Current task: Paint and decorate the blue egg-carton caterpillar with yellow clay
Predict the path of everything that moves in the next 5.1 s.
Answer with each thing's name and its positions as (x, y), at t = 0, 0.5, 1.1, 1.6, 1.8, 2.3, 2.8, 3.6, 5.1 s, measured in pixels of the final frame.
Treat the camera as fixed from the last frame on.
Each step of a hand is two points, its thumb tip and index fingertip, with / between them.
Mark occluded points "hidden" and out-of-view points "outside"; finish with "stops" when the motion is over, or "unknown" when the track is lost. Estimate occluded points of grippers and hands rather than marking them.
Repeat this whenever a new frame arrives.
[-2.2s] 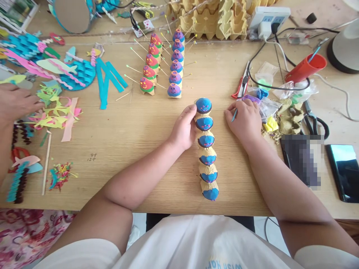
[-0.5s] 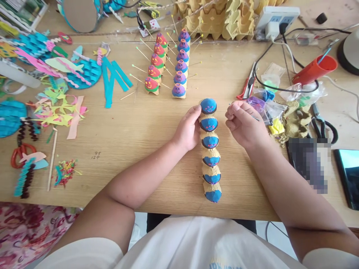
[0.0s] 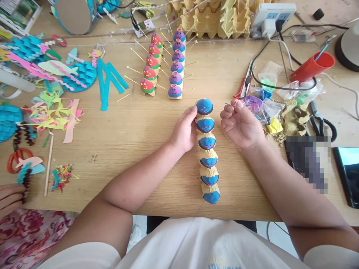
blue egg-carton caterpillar: (208, 152) (209, 153) (211, 156) (212, 157) (212, 158) (212, 159) (212, 159) (210, 157) (201, 155)
thin blue sculpting tool: (238, 108) (239, 120) (234, 125) (235, 126) (236, 126) (235, 125) (236, 125) (254, 118) (231, 114)
left hand: (198, 100)/(201, 111) (200, 100)/(202, 109) (202, 103)/(206, 110) (203, 104)/(208, 111) (204, 105)/(208, 110) (204, 106)/(209, 112) (204, 106)/(210, 111) (201, 106)/(208, 106) (200, 100)/(208, 108)
right hand: (234, 98)/(235, 106) (219, 109)/(221, 113) (212, 117)/(217, 119) (213, 118)/(217, 116) (213, 119)/(217, 117) (212, 118)/(217, 118) (211, 118)/(218, 120) (243, 105)/(228, 116) (221, 112)/(222, 115)

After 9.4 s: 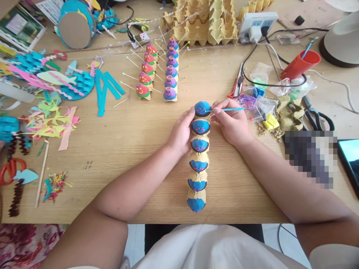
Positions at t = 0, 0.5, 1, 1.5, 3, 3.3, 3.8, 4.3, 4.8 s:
blue egg-carton caterpillar: (199, 155) (200, 156) (200, 155) (200, 156) (208, 156) stops
left hand: (192, 99)/(201, 111) (194, 100)/(201, 112) (191, 98)/(202, 109) (192, 99)/(202, 110) (198, 104)/(204, 107) stops

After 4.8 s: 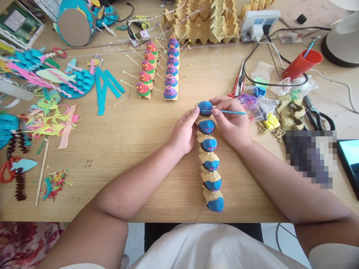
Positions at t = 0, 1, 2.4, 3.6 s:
right hand: (212, 111)/(212, 113) (212, 111)/(214, 113) (212, 110)/(214, 112) (217, 106)/(220, 109)

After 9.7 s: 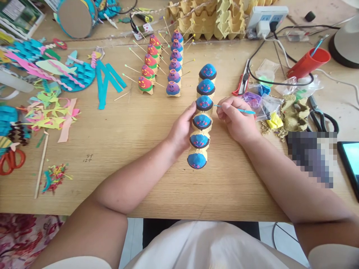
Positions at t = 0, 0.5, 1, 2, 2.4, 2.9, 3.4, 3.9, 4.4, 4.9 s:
right hand: (219, 103)/(222, 114) (218, 104)/(219, 115) (218, 104)/(220, 115) (217, 105)/(219, 116) (218, 104)/(219, 116) (220, 103)/(222, 116) (223, 98)/(225, 112) (227, 93)/(228, 107) (221, 96)/(222, 108) (218, 99)/(218, 109)

